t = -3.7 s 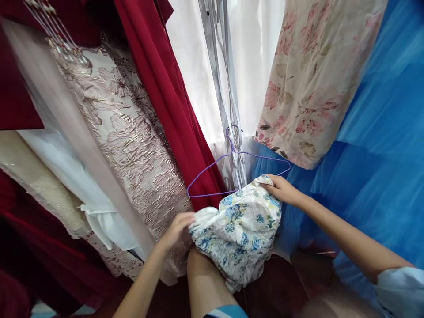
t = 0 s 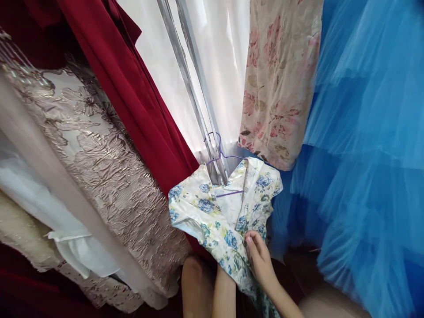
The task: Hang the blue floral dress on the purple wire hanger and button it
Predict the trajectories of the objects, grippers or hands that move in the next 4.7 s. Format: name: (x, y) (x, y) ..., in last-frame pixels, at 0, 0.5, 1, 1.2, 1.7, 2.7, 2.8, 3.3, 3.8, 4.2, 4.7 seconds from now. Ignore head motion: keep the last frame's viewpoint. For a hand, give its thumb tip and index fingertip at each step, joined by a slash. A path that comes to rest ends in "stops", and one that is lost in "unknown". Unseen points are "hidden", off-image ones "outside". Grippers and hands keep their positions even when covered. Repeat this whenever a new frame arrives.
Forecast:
blue floral dress: (229, 225) (227, 222) (227, 223) (229, 227) (234, 212) (234, 210) (233, 210) (242, 218) (238, 215) (233, 215) (231, 217)
right hand: (249, 238)/(245, 241) (244, 243)/(246, 250) (248, 241)/(248, 254) (248, 246)/(253, 262) (247, 252)/(256, 267) (253, 260)/(256, 260) (253, 258)/(256, 263) (250, 263)/(263, 269) (252, 271)/(260, 275) (243, 208)/(237, 207) (229, 187)/(230, 189)

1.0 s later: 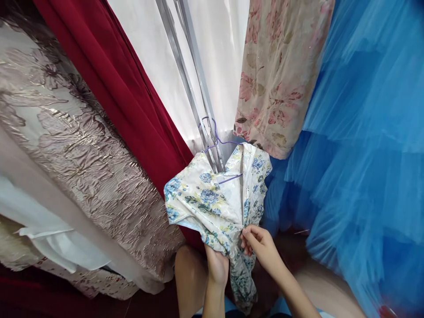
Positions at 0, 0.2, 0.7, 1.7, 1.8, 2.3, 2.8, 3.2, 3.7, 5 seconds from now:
blue floral dress: (222, 212) (224, 216) (229, 200) (229, 199) (229, 199) (238, 206) (234, 204) (230, 203) (228, 205) (238, 203)
left hand: (206, 233)/(221, 220) (193, 239)/(191, 228) (243, 242)/(250, 233) (246, 247)/(253, 237) (247, 247)/(255, 237) (233, 175)/(235, 173) (218, 155)/(218, 152) (224, 171)/(229, 165) (221, 174)/(228, 165) (186, 193)/(184, 189)
right hand: (243, 228)/(244, 240) (244, 233)/(248, 247) (244, 239)/(251, 252) (249, 246)/(251, 245) (248, 244)/(252, 248) (246, 248)/(258, 253) (247, 255)/(255, 258) (240, 197)/(234, 196) (225, 175)/(226, 177) (242, 210)/(248, 213)

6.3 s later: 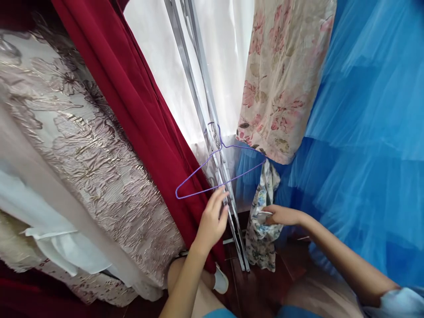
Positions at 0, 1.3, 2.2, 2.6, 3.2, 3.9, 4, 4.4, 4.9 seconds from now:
blue floral dress: (262, 221) (219, 229) (208, 228) (211, 226) (218, 224) (225, 221) (226, 220) (226, 225) (222, 222)
left hand: (228, 207)/(232, 192) (175, 204)/(182, 203) (161, 190)/(161, 185) (161, 195)/(159, 187) (174, 186)/(174, 181) (203, 169)/(204, 161) (201, 172)/(201, 164) (184, 183)/(185, 178) (196, 172)/(200, 166)
right hand: (267, 221)/(263, 222) (237, 174)/(230, 170) (234, 183)/(238, 188) (235, 185)/(238, 190) (238, 185)/(241, 190) (235, 189)/(243, 195) (237, 189)/(244, 194) (235, 188)/(242, 194) (237, 192)/(235, 190)

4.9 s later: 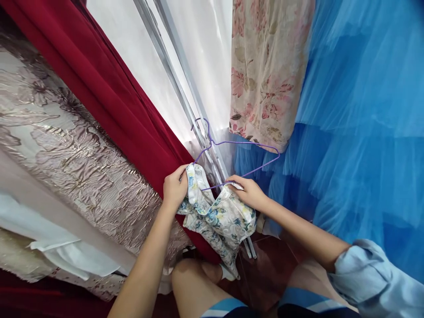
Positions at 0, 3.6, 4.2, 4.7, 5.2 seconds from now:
blue floral dress: (219, 219) (217, 220) (221, 209) (227, 205) (224, 203)
left hand: (188, 172)/(192, 166) (194, 239)/(210, 221) (227, 236)/(223, 223) (242, 236)/(247, 239) (243, 236)/(249, 234)
right hand: (232, 188)/(230, 186) (233, 216)/(237, 222) (244, 229)/(253, 239) (246, 249)/(250, 241) (243, 236)/(251, 244)

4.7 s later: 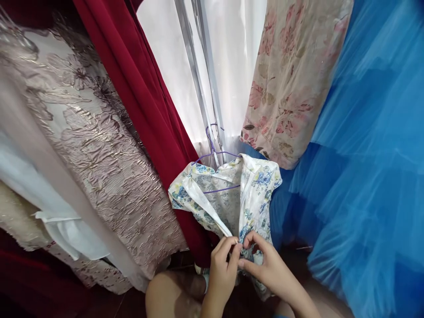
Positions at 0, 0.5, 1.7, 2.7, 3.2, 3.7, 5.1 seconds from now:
blue floral dress: (229, 210) (226, 208) (233, 213) (234, 202) (222, 202) (228, 207) (259, 280)
left hand: (239, 245)/(243, 249) (240, 245)/(246, 244) (224, 179)/(226, 171) (222, 185)/(230, 175) (204, 171)/(207, 160) (172, 191)/(170, 189) (259, 263)/(265, 248)
right hand: (242, 259)/(247, 252) (240, 245)/(246, 256) (243, 219)/(246, 233) (223, 185)/(229, 194) (234, 194)/(240, 200) (230, 222)/(234, 227) (259, 250)/(265, 266)

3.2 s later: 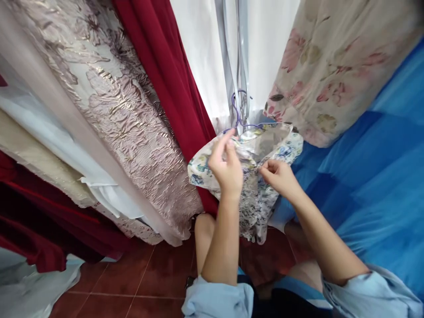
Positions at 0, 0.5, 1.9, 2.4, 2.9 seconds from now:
blue floral dress: (248, 177) (249, 183) (285, 250) (272, 250) (260, 220)
left hand: (233, 142)/(236, 130) (192, 165)/(189, 162) (284, 236)/(289, 223) (270, 235)/(262, 233) (216, 207)/(213, 215)
right hand: (259, 170)/(265, 176) (253, 197)/(258, 202) (288, 224)/(293, 239) (288, 220)/(283, 230) (320, 162)/(312, 164)

